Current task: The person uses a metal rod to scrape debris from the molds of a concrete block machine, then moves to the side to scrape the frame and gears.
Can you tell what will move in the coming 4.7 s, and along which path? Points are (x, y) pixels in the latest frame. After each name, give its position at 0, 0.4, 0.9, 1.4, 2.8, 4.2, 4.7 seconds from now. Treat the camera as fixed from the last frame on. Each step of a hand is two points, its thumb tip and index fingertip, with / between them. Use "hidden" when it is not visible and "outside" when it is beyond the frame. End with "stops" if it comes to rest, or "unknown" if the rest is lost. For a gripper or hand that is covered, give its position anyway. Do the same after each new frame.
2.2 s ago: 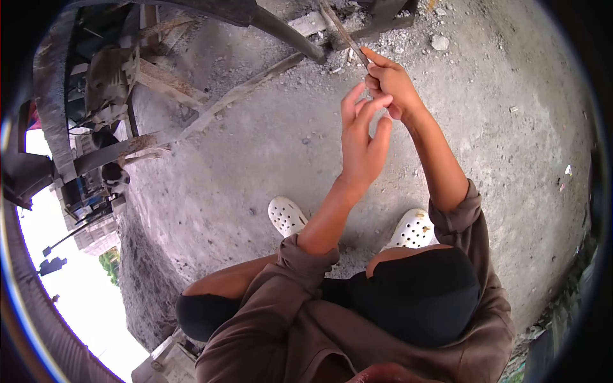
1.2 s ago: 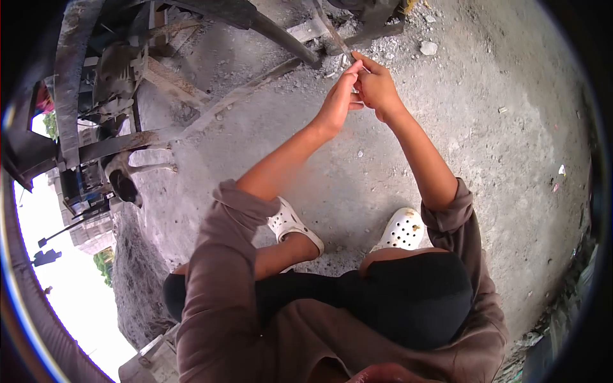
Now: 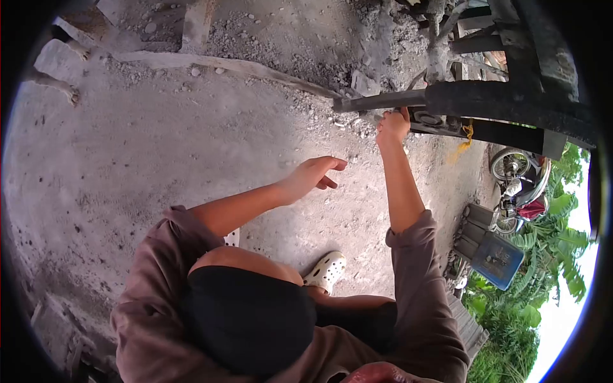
bent metal rod: (414, 82) (404, 83) (389, 85) (397, 86) (321, 91) (376, 37) (409, 45)
left hand: (331, 157)/(343, 163) (331, 169)/(344, 179) (338, 154)/(350, 158) (342, 154)/(356, 157) (257, 150)/(280, 146) (301, 118)/(320, 95) (336, 145)/(355, 112)
right hand: (394, 107)/(403, 100) (399, 119)/(401, 109) (390, 127)/(393, 112) (390, 123)/(396, 111) (317, 122)/(302, 140) (357, 49)/(343, 53) (383, 55)/(365, 60)

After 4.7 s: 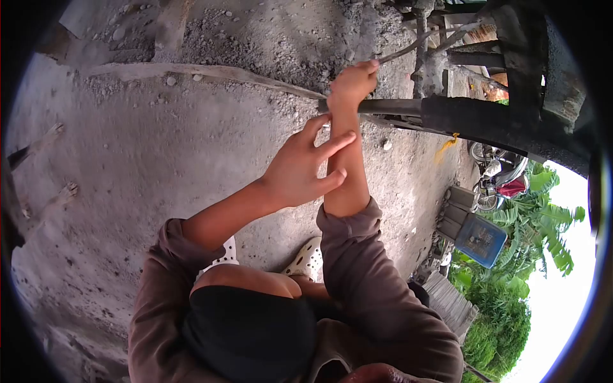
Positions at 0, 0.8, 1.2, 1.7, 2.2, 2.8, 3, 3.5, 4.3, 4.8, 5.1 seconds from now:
bent metal rod: (404, 51) (363, 59) (368, 60) (319, 68) (324, 171) (411, 212) (408, 200) (387, 162) (406, 163) (483, 181) (499, 170)
left hand: (334, 164)/(353, 130) (328, 195)/(337, 157) (317, 202)/(341, 179) (313, 197)/(320, 193) (336, 234)/(322, 242) (342, 252)/(327, 260) (327, 252)/(312, 259) (258, 270)/(261, 256) (412, 203)/(405, 198) (457, 228)/(463, 222) (470, 208)/(470, 201)
right hand: (376, 60)/(357, 66) (341, 68)/(332, 75) (357, 74)/(350, 83) (319, 99)/(302, 117) (365, 204)/(372, 219) (430, 255)/(429, 262) (430, 247)/(430, 256) (387, 206)/(377, 210) (399, 203)/(388, 210) (476, 220)/(468, 224) (478, 204)/(469, 214)

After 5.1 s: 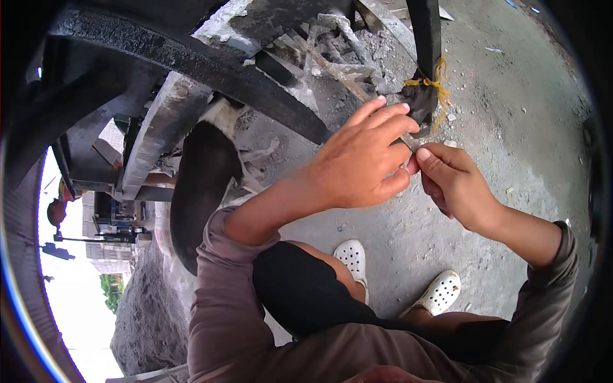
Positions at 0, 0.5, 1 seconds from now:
bent metal rod: (356, 91) (363, 76) (338, 72)
left hand: (401, 169)/(394, 160) (370, 204)/(386, 173) (408, 175)/(399, 109)
right hand: (420, 150)/(414, 177) (383, 128)/(379, 109) (344, 163)/(349, 137)

